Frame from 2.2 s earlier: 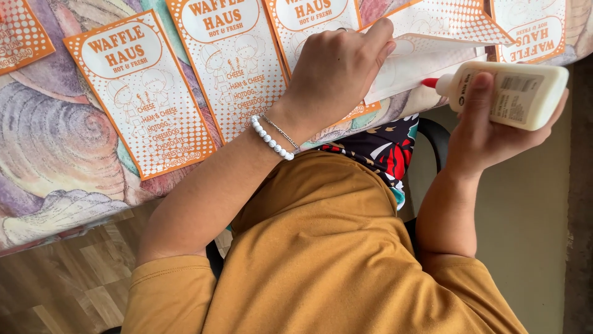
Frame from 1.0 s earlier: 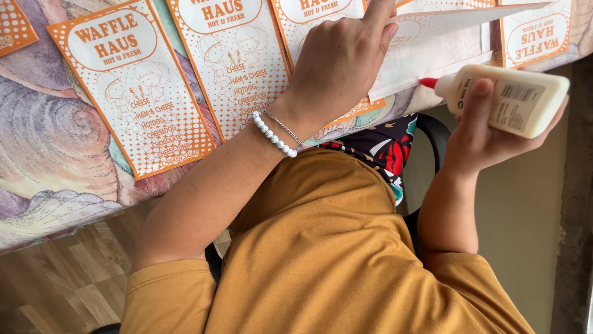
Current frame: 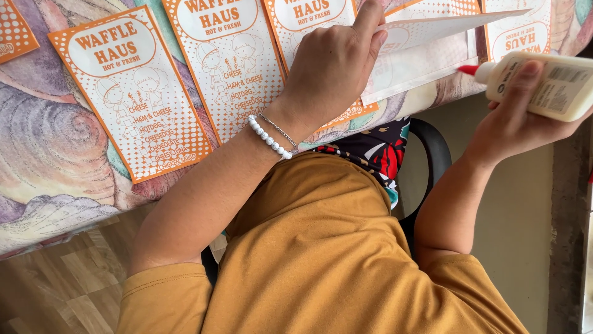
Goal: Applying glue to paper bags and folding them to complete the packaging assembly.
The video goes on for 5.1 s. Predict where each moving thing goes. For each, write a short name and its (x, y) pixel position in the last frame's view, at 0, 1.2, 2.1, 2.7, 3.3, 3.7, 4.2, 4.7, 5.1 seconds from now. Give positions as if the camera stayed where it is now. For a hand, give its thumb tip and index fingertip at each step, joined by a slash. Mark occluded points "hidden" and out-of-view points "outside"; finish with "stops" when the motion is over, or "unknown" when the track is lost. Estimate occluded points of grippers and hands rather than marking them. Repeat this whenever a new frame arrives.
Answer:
white glue bottle with red nozzle: (539, 83) (488, 104) (527, 97) outside outside outside stops
orange and white Waffle Haus paper bag: (429, 41) (428, 44) (431, 45) (459, 51) (414, 57) (499, 119) (479, 149) (468, 146) (456, 149)
left hand: (381, 35)/(383, 4) (382, 37)/(383, 11) (379, 40)/(379, 27) (476, 2)/(420, 6) (418, 31)/(420, 16) (461, 110)/(446, 101) (459, 135)/(450, 121) (432, 127)/(429, 120) (421, 129)/(417, 123)
right hand: (539, 64)/(561, 73) (479, 94)/(542, 103) (522, 79)/(574, 87) outside outside (573, 165)/outside (502, 145)/outside (509, 140)/outside (501, 134)/outside

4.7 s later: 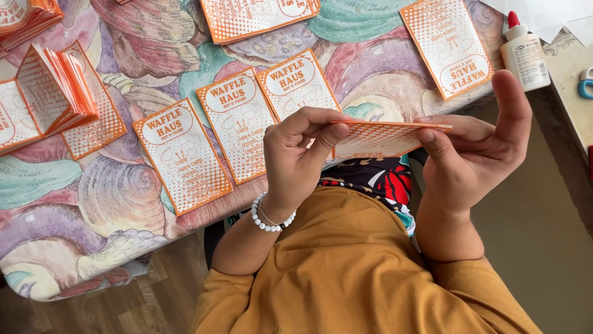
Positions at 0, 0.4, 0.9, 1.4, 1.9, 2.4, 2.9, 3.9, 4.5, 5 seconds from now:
orange and white Waffle Haus paper bag: (385, 137) (378, 141) (387, 146) (386, 146) (384, 139) (371, 144) (360, 151) (336, 159) (367, 138) (367, 121)
left hand: (344, 125)/(345, 122) (337, 127)/(337, 125) (346, 134)/(350, 130) (355, 134)/(356, 131) (371, 135)/(371, 134) (355, 139)/(352, 136) (341, 155)/(330, 133) (323, 142)/(320, 140) (313, 115)/(314, 115) (291, 111)/(289, 101)
right hand: (423, 130)/(504, 82) (417, 127)/(490, 78) (428, 125)/(480, 82) (407, 144)/(503, 66) (384, 143)/(499, 51) (390, 135)/(487, 47) (399, 142)/(511, 53) (399, 133)/(466, 46) (411, 142)/(469, 49) (434, 90)/(493, 49)

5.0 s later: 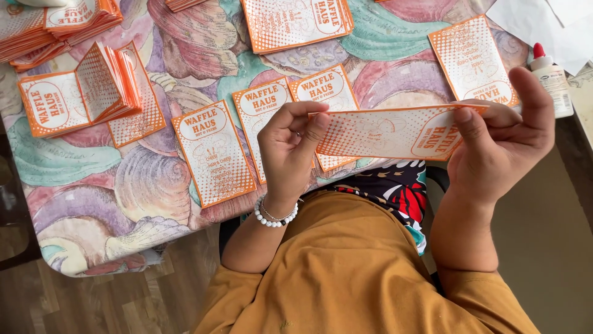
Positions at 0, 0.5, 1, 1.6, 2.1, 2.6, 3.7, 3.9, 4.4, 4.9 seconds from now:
orange and white Waffle Haus paper bag: (393, 133) (394, 137) (391, 132) (418, 137) (387, 141) (395, 153) (372, 153) (353, 162) (375, 170) (508, 38)
left hand: (325, 117)/(323, 109) (324, 121)/(321, 118) (322, 118)/(320, 117) (380, 120)/(377, 119) (387, 135)/(388, 129) (370, 143)/(365, 146) (357, 151)/(350, 147) (337, 169)/(332, 160) (324, 169)/(327, 155) (366, 170)/(368, 138)
right hand: (459, 109)/(517, 76) (462, 116)/(529, 81) (479, 108)/(547, 76) (496, 106)/(561, 78) (392, 125)/(395, 119) (467, 121)/(472, 125) (370, 165)/(389, 134) (376, 149)/(383, 149) (393, 177)/(419, 138) (527, 80)/(530, 79)

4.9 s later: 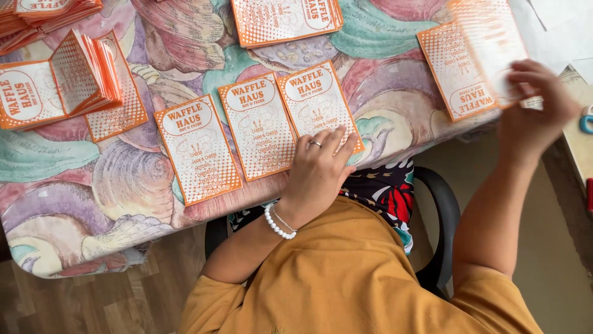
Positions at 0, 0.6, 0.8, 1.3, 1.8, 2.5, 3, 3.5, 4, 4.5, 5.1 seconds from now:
white glue bottle with red nozzle: (525, 87) (525, 87) (525, 87) (525, 87) (525, 87) (525, 87) (537, 83) (566, 130) (372, 140) (371, 146) (372, 147)
orange and white Waffle Haus paper bag: (491, 42) (459, 62) (453, 74) stops
orange and white Waffle Haus paper bag: (321, 113) (320, 113) (328, 108) (348, 86) (361, 89) (367, 97) stops
left hand: (352, 169)/(354, 138) (350, 154)/(367, 134) (354, 150)/(360, 128) (356, 134)/(350, 104) (344, 160)/(333, 136) (332, 161)/(333, 146) (329, 165)/(345, 153) (326, 170)/(339, 154) (327, 173)/(344, 157) (325, 176)/(343, 160) (325, 178)/(341, 164)
right hand: (508, 83)/(511, 82) (489, 112)/(469, 81) (499, 114)/(493, 82) (384, 133)/(391, 127) (392, 123)/(391, 113) (505, 138)/(517, 82) (546, 112)/(555, 82) outside (372, 137)/(397, 133) (372, 144)/(407, 141) (376, 143)/(407, 140)

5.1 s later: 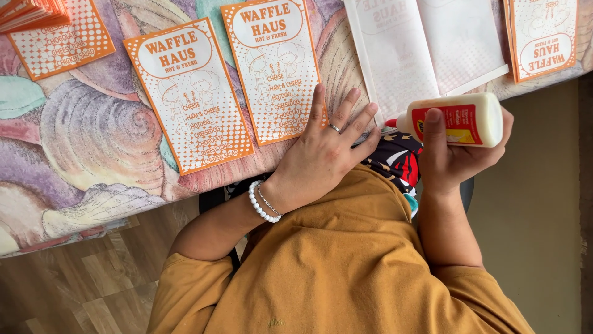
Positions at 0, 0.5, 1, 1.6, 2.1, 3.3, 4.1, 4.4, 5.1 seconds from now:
white glue bottle with red nozzle: (454, 121) (452, 125) (453, 122) (496, 110) (506, 107) (514, 100) (568, 98) (587, 102) outside
orange and white Waffle Haus paper bag: (424, 42) (424, 42) (424, 42) (424, 42) (424, 42) (424, 42) (424, 42) (436, 56) (411, 44)
left hand: (356, 147)/(377, 131) (355, 148)/(377, 130) (354, 147)/(377, 131) (352, 145)/(375, 132) (354, 143)/(374, 131) (357, 143)/(376, 131) (402, 114)/(415, 88) (401, 118)/(403, 89) (379, 107)/(411, 78)
right hand: (434, 109)/(472, 108) (432, 115)/(479, 113) (438, 113)/(483, 110) (488, 94)/(525, 108) (510, 91)/(533, 97) (520, 88)/(519, 98) (503, 93)/(542, 95) (531, 102)/(589, 112) outside/(559, 121)

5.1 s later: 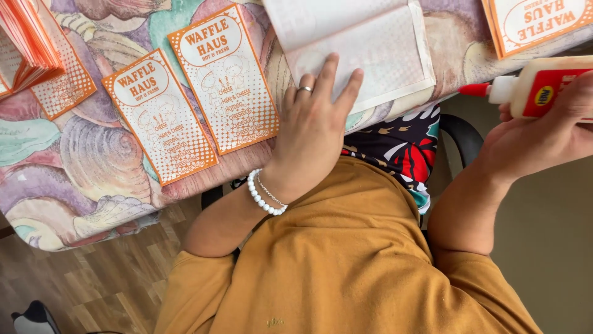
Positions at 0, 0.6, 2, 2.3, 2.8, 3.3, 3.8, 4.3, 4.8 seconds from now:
white glue bottle with red nozzle: (554, 90) (374, 116) (363, 124) (351, 132) (376, 126) (425, 116) (429, 113) (423, 112) (438, 105)
orange and white Waffle Haus paper bag: (350, 35) (339, 45) (283, 77) stops
left hand: (329, 106)/(357, 71) (308, 115)/(316, 100) (302, 120)/(314, 102) stops
right hand: (592, 82)/(563, 98) (343, 112)/(393, 102) (338, 114)/(385, 112) (328, 124)/(371, 116) (354, 114)/(401, 111) (407, 103)/(471, 118) (418, 100)/(467, 115) (410, 99)/(460, 108) (426, 89)/(449, 105)

